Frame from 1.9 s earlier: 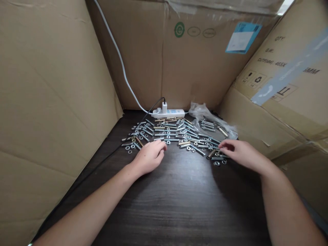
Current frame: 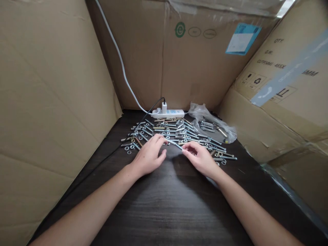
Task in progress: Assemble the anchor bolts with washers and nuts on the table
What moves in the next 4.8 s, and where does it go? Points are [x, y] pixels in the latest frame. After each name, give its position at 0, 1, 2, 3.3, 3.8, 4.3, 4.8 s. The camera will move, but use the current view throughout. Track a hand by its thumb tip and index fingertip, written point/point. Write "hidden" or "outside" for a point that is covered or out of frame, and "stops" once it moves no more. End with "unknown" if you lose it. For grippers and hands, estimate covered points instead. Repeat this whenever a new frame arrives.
silver anchor bolt: [175, 145] [174, 155] [175, 158] [174, 156] [175, 157] [182, 165] [183, 165]
left hand: [165, 151]/[170, 145] [171, 154]/[173, 151] [177, 169]/[179, 149] [175, 167]/[176, 147] [175, 168]/[177, 148] [180, 178]/[185, 156] [181, 179]/[187, 157]
right hand: [183, 151]/[182, 151] [178, 162]/[177, 161] [176, 163]/[173, 162] [196, 154]/[193, 152] [197, 153]/[194, 151] [189, 152]/[188, 150] [187, 153]/[186, 152]

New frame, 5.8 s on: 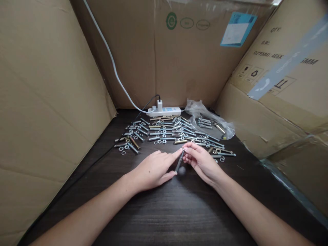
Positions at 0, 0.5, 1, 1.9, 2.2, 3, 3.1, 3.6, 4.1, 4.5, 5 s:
flat silver washer: [183, 150] [182, 151] [177, 156] [175, 157] [177, 157] hidden hidden hidden hidden hidden hidden
silver spring washer: hidden hidden hidden [191, 149] [180, 150] [180, 150] [180, 151] [181, 151] [179, 154] [178, 158] [177, 157]
left hand: [175, 174]/[183, 151] [176, 173]/[182, 158] [174, 175]/[181, 154] [173, 175]/[180, 153] [175, 175]/[183, 150] [175, 175]/[184, 158] [175, 175]/[184, 161] [173, 175]/[185, 157] [173, 174]/[181, 150] [173, 176]/[181, 155] [173, 176]/[181, 156]
right hand: [184, 148]/[184, 149] [183, 149]/[180, 150] [183, 154]/[178, 152] [192, 151]/[191, 152] [183, 150]/[179, 155] [182, 149]/[182, 156] [182, 149]/[182, 157] [182, 151]/[180, 158] [179, 152]/[178, 159] [178, 155]/[177, 159] [177, 157]/[175, 158]

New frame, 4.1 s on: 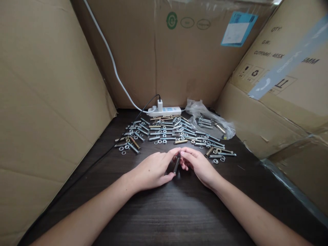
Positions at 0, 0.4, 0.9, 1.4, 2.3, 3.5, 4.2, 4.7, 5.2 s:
flat silver washer: hidden hidden hidden [175, 154] [181, 156] [178, 162] hidden hidden [179, 161]
silver spring washer: [179, 154] [178, 158] [177, 157] [175, 152] [182, 155] [178, 161] hidden hidden [179, 160]
silver hex nut: hidden hidden hidden [185, 150] [183, 149] [179, 157] stops
left hand: [173, 174]/[181, 150] [173, 176]/[181, 155] [173, 176]/[181, 156] [172, 171]/[177, 150] [177, 177]/[183, 150] [175, 182]/[183, 155] stops
right hand: [180, 152]/[179, 159] [178, 155]/[178, 159] [177, 157]/[175, 158] [190, 152]/[186, 148] [185, 149]/[180, 149] [181, 158]/[176, 157] [181, 158]/[176, 158] [182, 156]/[177, 158] [182, 156]/[178, 157]

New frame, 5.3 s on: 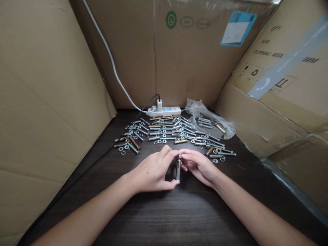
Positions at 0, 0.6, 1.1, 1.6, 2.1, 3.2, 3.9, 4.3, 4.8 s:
silver anchor bolt: [178, 169] [179, 169] [179, 170] [179, 170] [179, 170] [178, 167] [177, 165] [175, 162] [176, 163]
flat silver washer: hidden hidden hidden hidden [180, 162] [179, 159] [177, 157] stops
silver spring washer: hidden hidden hidden hidden [180, 160] [179, 157] [177, 156] stops
silver hex nut: [180, 156] [180, 156] [180, 157] [180, 158] [180, 158] [179, 156] [177, 155] stops
left hand: [175, 182]/[184, 154] [176, 182]/[184, 155] [176, 183]/[184, 156] [176, 182]/[184, 157] [176, 182]/[184, 157] [176, 180]/[183, 154] [174, 178]/[181, 153] stops
right hand: [182, 156]/[178, 158] [180, 157]/[178, 158] [181, 158]/[178, 159] [181, 158]/[177, 160] [182, 158]/[177, 159] [188, 149]/[182, 154] [189, 147]/[178, 152] [193, 145]/[188, 152] [192, 145]/[178, 153]

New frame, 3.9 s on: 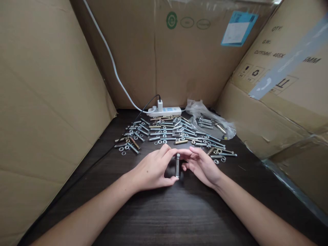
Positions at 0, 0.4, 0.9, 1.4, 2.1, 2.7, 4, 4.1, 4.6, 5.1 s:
silver anchor bolt: [177, 166] [175, 163] [176, 164] [179, 168] [178, 171] [177, 155] hidden hidden [205, 126] [207, 128]
flat silver washer: [178, 158] [175, 155] [177, 156] hidden hidden [182, 152] hidden hidden hidden hidden
silver spring washer: [178, 156] [175, 154] [177, 155] hidden hidden [182, 151] hidden hidden hidden hidden
silver hex nut: [178, 155] [175, 152] [177, 153] [180, 157] [178, 159] [183, 150] hidden hidden hidden hidden
left hand: [175, 178]/[181, 154] [174, 175]/[179, 152] [174, 176]/[180, 154] [177, 181]/[184, 156] [175, 183]/[183, 157] [171, 162]/[172, 161] [159, 153]/[159, 159] [157, 150]/[157, 156] [152, 145]/[155, 150] [155, 147]/[157, 151]
right hand: [189, 148]/[178, 153] [193, 145]/[189, 153] [192, 146]/[178, 154] [180, 160]/[176, 160] [178, 158]/[180, 161] [183, 152]/[183, 151] [209, 128]/[208, 127] [208, 128]/[206, 127] [210, 127]/[209, 127] [231, 147]/[228, 149]

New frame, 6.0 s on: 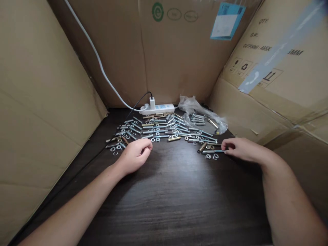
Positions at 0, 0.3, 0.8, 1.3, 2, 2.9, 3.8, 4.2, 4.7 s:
long silver bolt: [219, 152] [215, 152] [211, 153] [211, 156] [207, 156] [176, 155] [167, 153] stops
silver anchor sleeve: [208, 152] [204, 153] [201, 154] [195, 152] [192, 152] [162, 154] [160, 149] [159, 147] [166, 146]
silver hex nut: [208, 156] [208, 156] [208, 156] [208, 156] [207, 159] [179, 163] hidden hidden hidden
thin silver washer: [216, 156] [216, 156] [216, 156] [215, 162] [213, 163] [183, 161] hidden hidden hidden
left hand: [148, 148]/[148, 154] [148, 148]/[149, 154] [151, 151]/[154, 156] [154, 154]/[157, 156] [154, 155]/[157, 157] [159, 156]/[160, 156] [155, 149]/[159, 146] [155, 147]/[155, 145] [161, 162]/[163, 141]
right hand: [227, 152]/[223, 153] [222, 152]/[220, 153] [219, 154]/[216, 155] [219, 164]/[211, 153] [214, 161]/[204, 156] [183, 156]/[180, 156] [170, 157]/[164, 153] [168, 159]/[162, 151] [168, 156]/[165, 147]

